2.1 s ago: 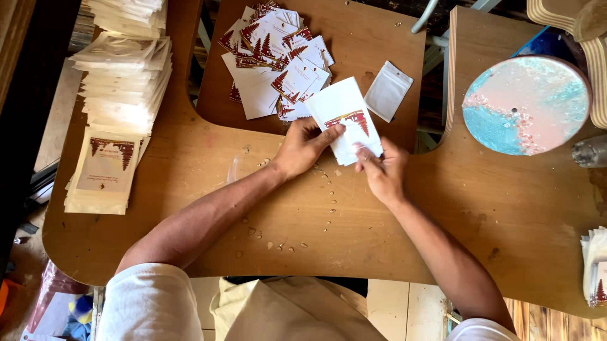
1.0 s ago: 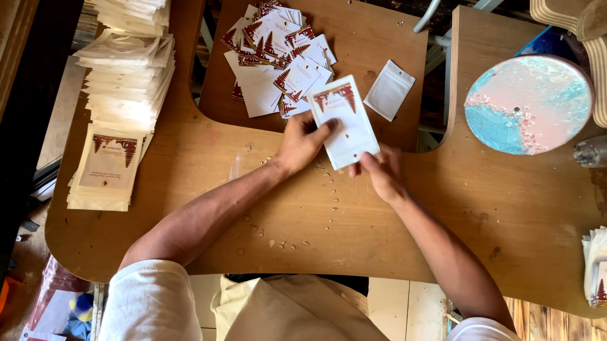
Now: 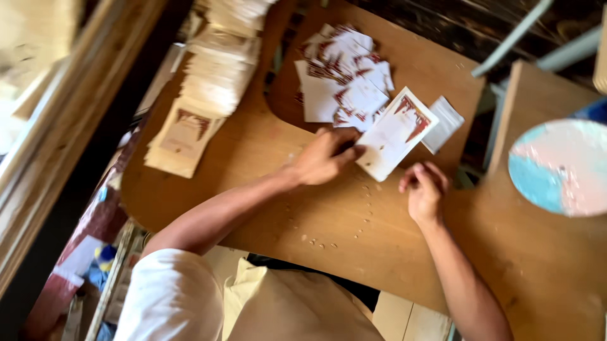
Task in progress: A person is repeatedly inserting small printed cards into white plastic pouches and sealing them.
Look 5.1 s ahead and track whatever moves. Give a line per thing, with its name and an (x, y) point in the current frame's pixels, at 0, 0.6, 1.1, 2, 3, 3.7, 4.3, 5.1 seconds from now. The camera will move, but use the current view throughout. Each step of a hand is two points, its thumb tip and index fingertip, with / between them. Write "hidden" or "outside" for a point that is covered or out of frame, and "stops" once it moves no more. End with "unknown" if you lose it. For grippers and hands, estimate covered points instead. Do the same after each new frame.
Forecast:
white pouch with printed card inside: (396, 134) (178, 141) (188, 134) stops
white plastic pouch: (442, 124) (442, 124) (442, 124) (447, 129) (386, 176) (392, 167) (390, 169) (333, 213)
left hand: (360, 150)/(355, 155) (152, 153)/(148, 161) (192, 138)/(170, 140) (448, 136)/(442, 105) (376, 165)/(403, 151) (383, 190)/(406, 148) (390, 195)/(408, 150) (355, 237)/(358, 214)
right hand: (417, 167)/(410, 174) (409, 168)/(402, 173) (399, 169)/(394, 173) (395, 173)/(399, 193) (388, 172)/(384, 167) (403, 168)/(401, 179) (398, 170)/(397, 183) (397, 131)/(407, 125)

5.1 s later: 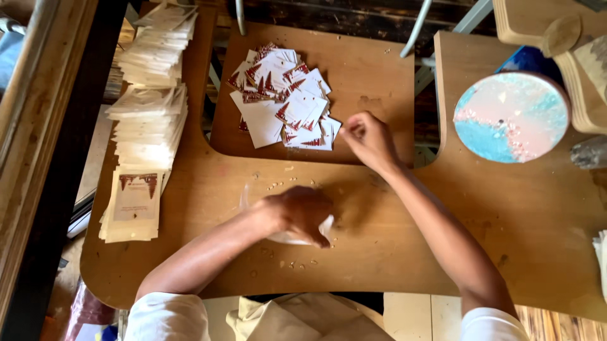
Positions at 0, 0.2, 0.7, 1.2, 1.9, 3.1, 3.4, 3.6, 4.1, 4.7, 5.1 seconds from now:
white plastic pouch: (302, 230) (299, 232) (299, 203) (325, 142) (322, 144) (325, 158) (325, 159) (325, 160) (325, 162) (327, 163) (327, 167)
card with red tree print: (302, 110) (302, 110) (307, 113) (361, 108) (358, 143) (362, 155) (360, 155) (360, 157) (359, 159) (360, 162) (358, 166)
left hand: (328, 248)/(328, 223) (333, 249)/(328, 232) (323, 204)/(327, 207) (337, 171)/(328, 128) (338, 163)/(328, 119) (343, 178)/(337, 141) (343, 177)/(337, 141) (343, 178)/(338, 143) (343, 178)/(339, 145) (345, 181)/(341, 148) (347, 187)/(344, 151)
right hand: (342, 132)/(349, 124) (314, 113)/(331, 96) (321, 110)/(325, 102) (362, 122)/(367, 110) (358, 158)/(359, 161) (365, 160)/(372, 175) (363, 162)/(369, 178) (363, 164)/(369, 181) (361, 164)/(363, 184) (354, 165)/(355, 175) (351, 164)/(352, 182)

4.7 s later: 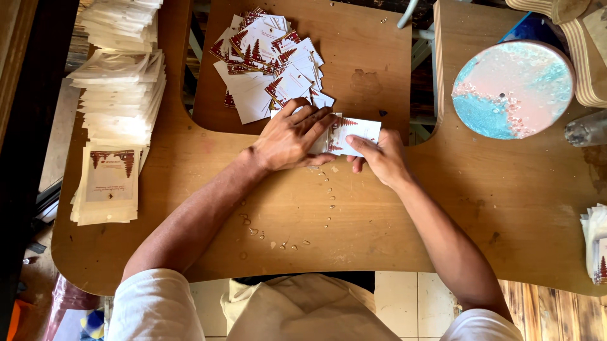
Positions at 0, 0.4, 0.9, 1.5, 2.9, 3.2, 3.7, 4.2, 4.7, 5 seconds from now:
white plastic pouch: (320, 135) (319, 139) (321, 139) (333, 131) (335, 136) (336, 135) (336, 133) (337, 132) (346, 130) (348, 134)
left hand: (338, 156)/(334, 121) (340, 163)/(337, 123) (343, 165)/(342, 124) (336, 140)/(327, 107) (327, 141)/(327, 130) (323, 141)/(324, 130) (332, 131)/(308, 146) (333, 128)/(320, 139) (326, 123)/(318, 133) (331, 128)/(320, 140)
right hand: (348, 139)/(347, 150) (344, 138)/(345, 158) (349, 129)/(345, 168) (347, 132)/(358, 138) (341, 142)/(353, 144) (345, 140)/(359, 146) (351, 141)/(361, 151) (355, 143)/(358, 147) (348, 139)/(360, 141) (346, 138)/(363, 137)

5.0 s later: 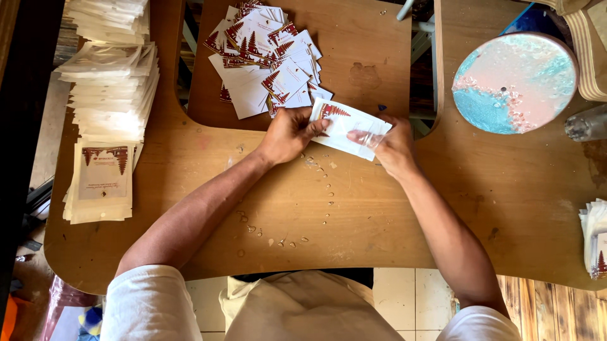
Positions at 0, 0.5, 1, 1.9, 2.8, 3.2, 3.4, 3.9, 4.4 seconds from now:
white plastic pouch: (348, 129) (348, 130) (343, 128) (349, 99) (322, 89) (168, 149) (95, 186) (113, 181) (110, 172)
card with red tree print: (344, 127) (344, 128) (342, 126) (351, 95) (324, 84) (167, 144) (93, 181) (112, 177) (110, 171)
left hand: (331, 123)/(320, 135) (333, 124)/(319, 137) (333, 117)/(329, 123) (329, 126)/(322, 133) (307, 124)/(299, 129) (148, 179)/(138, 198) (69, 216)/(78, 231) (91, 202)/(56, 223) (368, 209)/(382, 170)
right hand: (345, 132)/(363, 132) (346, 129)/(359, 131) (358, 133)/(358, 137) (351, 129)/(353, 134) (358, 126)/(355, 127) (348, 135)/(346, 134) (346, 136)/(346, 136) (346, 134)/(345, 135) (365, 124)/(327, 116)

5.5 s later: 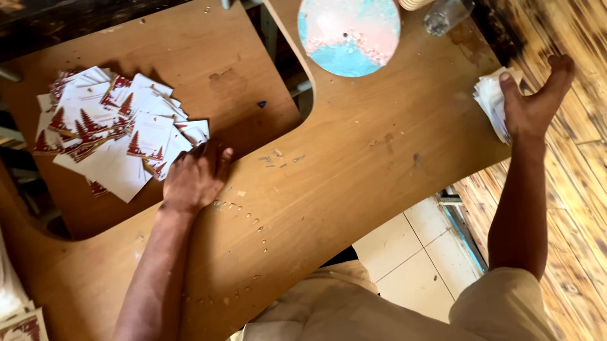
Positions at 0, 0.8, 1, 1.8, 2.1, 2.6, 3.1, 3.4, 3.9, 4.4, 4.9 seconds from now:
stack of empty white pouches: (493, 102) (474, 96) (438, 112) (276, 180) (278, 179) (271, 168) (244, 78) (197, 70) (192, 76) (187, 86) (181, 93)
small stack of printed cards: hidden (477, 109) (443, 126) (288, 183) (300, 181) (298, 181) (247, 125) (191, 116) (186, 123) (197, 140) (200, 145)
left hand: (229, 150)/(219, 144) (227, 152)/(218, 144) (228, 152)/(219, 147) (213, 146)/(216, 146) (212, 147)/(215, 150) (211, 142)/(217, 146) (190, 130)/(195, 128) (213, 143)/(178, 121) (192, 139)/(165, 126) (192, 149)/(171, 103) (205, 151)/(172, 130)
right hand: (506, 72)/(545, 55) (453, 111)/(496, 82) (420, 131)/(457, 93) (275, 237)/(252, 160) (304, 197)/(278, 149) (288, 192)/(294, 166) (223, 112)/(240, 101) (158, 102)/(188, 98) (173, 110)/(182, 99) (179, 121)/(183, 113) (185, 106)/(207, 124)

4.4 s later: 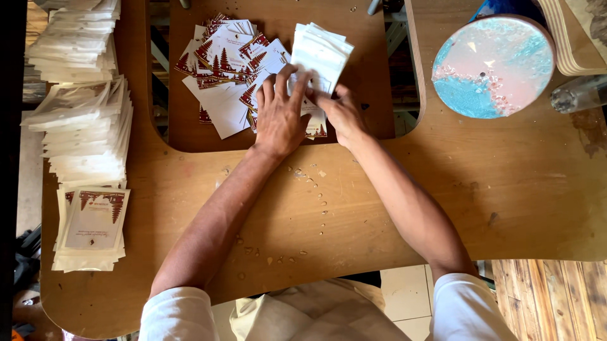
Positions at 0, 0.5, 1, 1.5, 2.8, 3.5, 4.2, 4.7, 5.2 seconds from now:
stack of empty white pouches: (319, 64) (309, 68) (332, 58) (364, 56) (341, 63) (324, 73) (333, 113) (347, 83) (343, 85)
small stack of printed cards: (308, 112) (306, 117) (305, 107) (242, 71) (253, 86) (246, 92) stops
left hand: (299, 117)/(310, 71) (306, 124)/(291, 95) (309, 115)/(291, 100) (253, 72)/(235, 68) (264, 67)/(225, 52) (300, 104)/(290, 85) (307, 121)/(302, 88) (293, 103)/(291, 89) (298, 116)/(301, 105)
right hand: (306, 89)/(307, 84) (316, 79)/(322, 103) (335, 66)/(332, 73) (373, 61)/(377, 55) (354, 67)/(357, 62) (332, 75)/(348, 72) (350, 99)/(354, 91) (361, 72)/(372, 74) (368, 82)/(377, 79)

